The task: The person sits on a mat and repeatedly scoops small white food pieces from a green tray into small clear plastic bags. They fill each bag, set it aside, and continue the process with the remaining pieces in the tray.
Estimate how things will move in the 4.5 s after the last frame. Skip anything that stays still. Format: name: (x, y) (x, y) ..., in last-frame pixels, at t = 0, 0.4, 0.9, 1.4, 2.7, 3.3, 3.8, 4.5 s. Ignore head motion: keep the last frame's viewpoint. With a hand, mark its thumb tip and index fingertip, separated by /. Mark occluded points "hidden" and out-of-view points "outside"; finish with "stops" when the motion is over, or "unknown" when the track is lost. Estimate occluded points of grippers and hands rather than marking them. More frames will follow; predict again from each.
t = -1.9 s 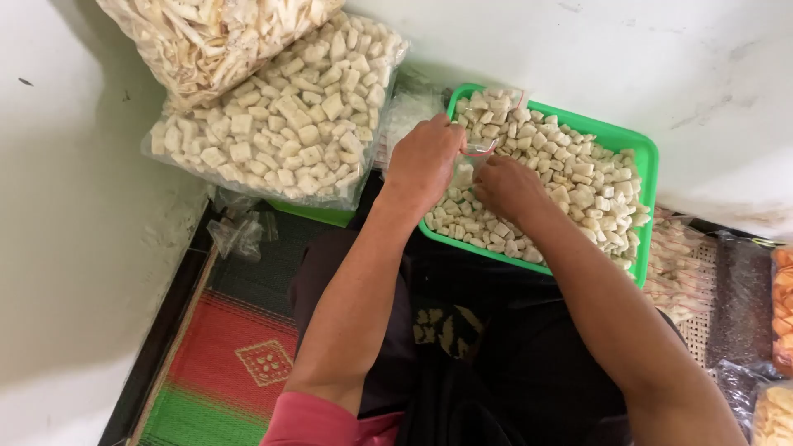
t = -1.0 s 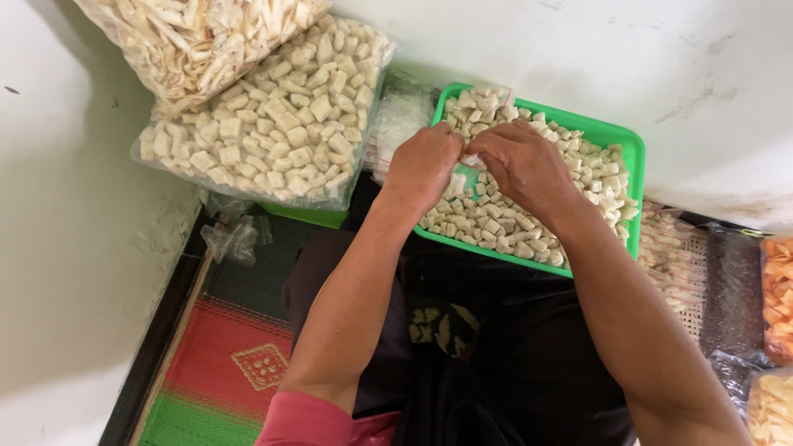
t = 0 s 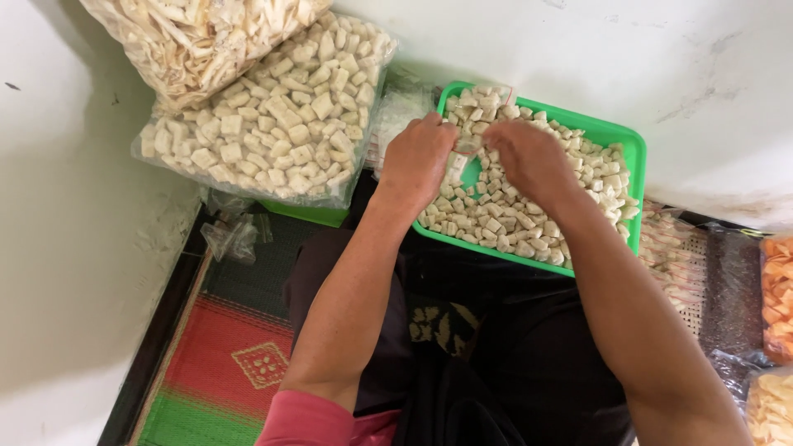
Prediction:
right hand: (499, 146)/(485, 142) (473, 192)/(469, 187) (487, 155)/(491, 145) (478, 154)/(473, 151) (459, 195)/(459, 186) (488, 131)/(492, 119) (468, 140)/(464, 140) (469, 145)/(471, 151)

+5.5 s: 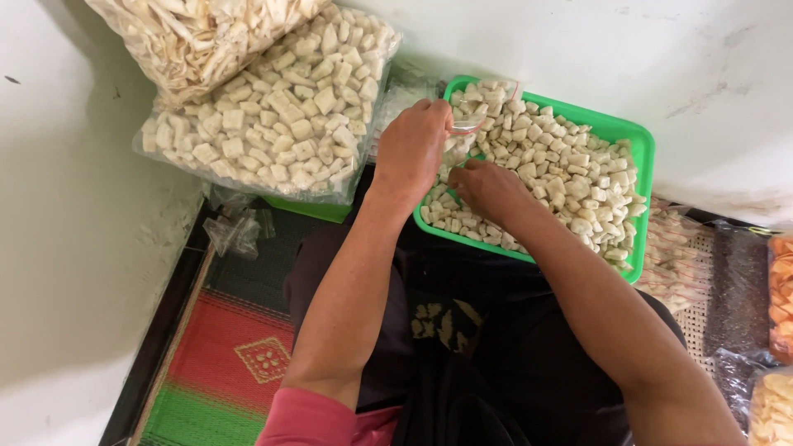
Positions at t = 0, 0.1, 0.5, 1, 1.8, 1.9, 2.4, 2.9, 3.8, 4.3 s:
small clear zip bag: (460, 140) (460, 141) (465, 151) (472, 160) (467, 154) (464, 141) (460, 136) (460, 139) (472, 169) (470, 171)
left hand: (446, 135)/(444, 132) (445, 138)/(444, 133) (452, 145)/(451, 140) (466, 147)/(466, 149) (464, 146)/(462, 146) (451, 140)/(450, 134) (447, 133)/(443, 131) (449, 133)/(446, 133) (468, 157)/(465, 154) (468, 154)/(465, 154)
right hand: (458, 192)/(452, 186) (465, 190)/(457, 180) (499, 132)/(505, 116) (485, 136)/(474, 134) (490, 147)/(478, 135) (513, 125)/(505, 108) (457, 192)/(447, 186) (456, 189)/(455, 182) (485, 144)/(481, 138) (480, 146)/(478, 143)

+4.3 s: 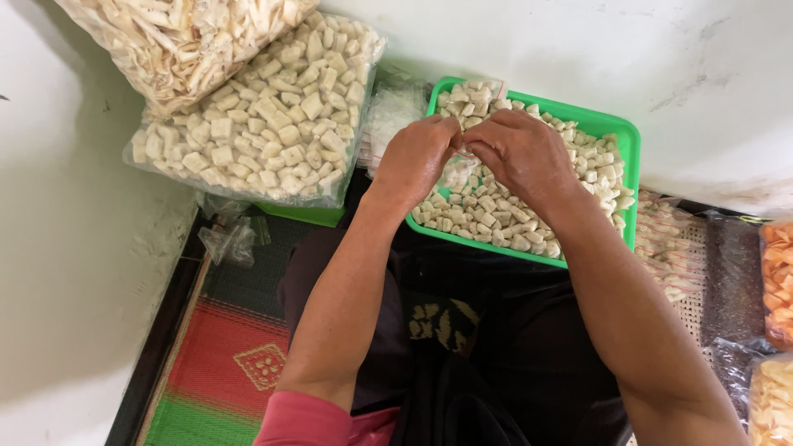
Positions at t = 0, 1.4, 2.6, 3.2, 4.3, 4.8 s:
small clear zip bag: (458, 170) (451, 150) (446, 145) (460, 168) (451, 169) (445, 139)
left hand: (456, 154)/(454, 153) (442, 138)/(440, 133) (435, 142)/(433, 136) (457, 155)/(452, 153) (454, 153)/(451, 148) (434, 136)/(431, 129)
right hand: (467, 145)/(465, 142) (495, 139)/(479, 137) (468, 173)/(468, 169) (474, 143)/(474, 137) (484, 168)/(458, 133) (449, 188)/(444, 188)

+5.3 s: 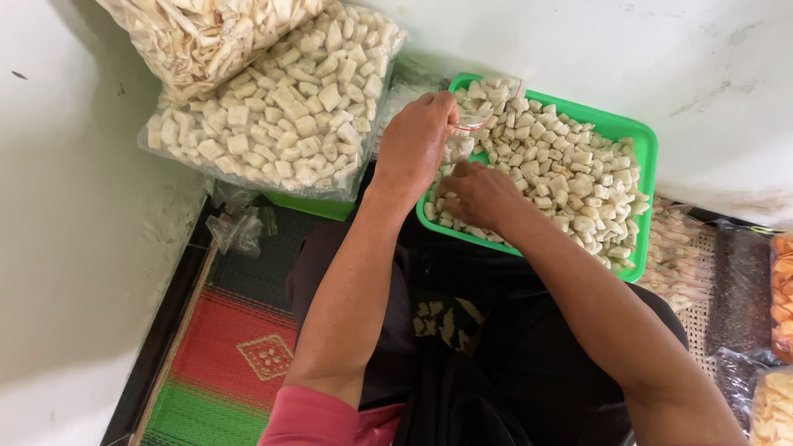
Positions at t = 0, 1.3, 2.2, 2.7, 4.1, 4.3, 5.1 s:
small clear zip bag: (463, 138) (463, 137) (476, 168) (476, 165) (461, 132) (459, 124) (483, 118)
left hand: (452, 130)/(450, 127) (452, 129)/(448, 127) (480, 153)/(473, 148) (474, 152)/(469, 149) (443, 132)/(443, 126) (437, 128)/(440, 123) (469, 111)/(474, 107)
right hand: (440, 206)/(441, 192) (454, 205)/(448, 180) (493, 146)/(504, 132) (502, 149)/(490, 133) (482, 184)/(476, 178) (466, 186)/(465, 173) (452, 191)/(456, 178)

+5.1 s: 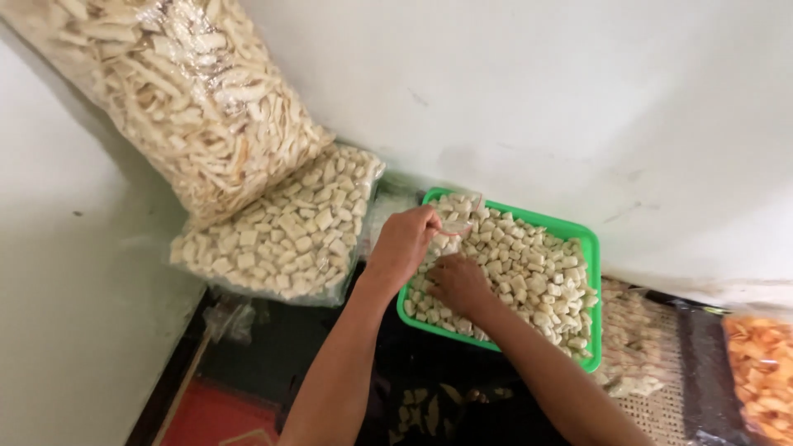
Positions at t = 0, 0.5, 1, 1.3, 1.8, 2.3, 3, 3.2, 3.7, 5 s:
small clear zip bag: (446, 239) (431, 244) (447, 268) (442, 268) (438, 268) (427, 245) (422, 246) (425, 251) (435, 269) (420, 248)
left hand: (434, 233)/(438, 231) (421, 233)/(420, 234) (438, 255)/(438, 255) (436, 260)/(436, 258) (439, 257)/(437, 256) (421, 242)/(413, 241) (414, 240)/(408, 240) (415, 246)/(409, 243) (434, 258)/(428, 258) (411, 246)/(404, 244)
right hand: (428, 288)/(432, 275) (453, 266)/(457, 256) (466, 252)/(465, 243) (453, 259)/(455, 250) (461, 260)/(439, 257) (449, 268)/(443, 264) (437, 284)/(438, 275) (453, 259)/(455, 249) (449, 257)/(446, 249) (448, 272)/(443, 260)

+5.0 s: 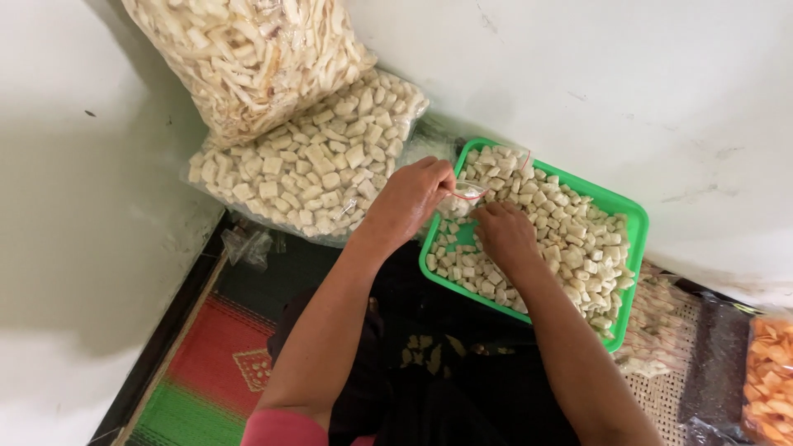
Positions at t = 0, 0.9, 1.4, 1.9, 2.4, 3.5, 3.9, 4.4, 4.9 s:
small clear zip bag: (460, 201) (467, 214) (465, 228) (464, 227) (466, 224) (464, 222) (472, 233) (476, 244) (492, 266)
left hand: (449, 197)/(443, 194) (463, 208)/(456, 206) (478, 219)/(467, 217) (477, 212)/(464, 215) (475, 211)/(461, 212) (470, 215)/(465, 211) (476, 222)/(477, 192) (477, 241)/(474, 225) (497, 249)/(492, 246)
right hand: (477, 229)/(475, 216) (495, 210)/(492, 200) (480, 215)/(478, 209) (491, 216)/(480, 211) (484, 218)/(481, 213) (482, 222)/(471, 218) (483, 219)/(482, 217) (496, 230)/(485, 227) (500, 247)/(505, 247)

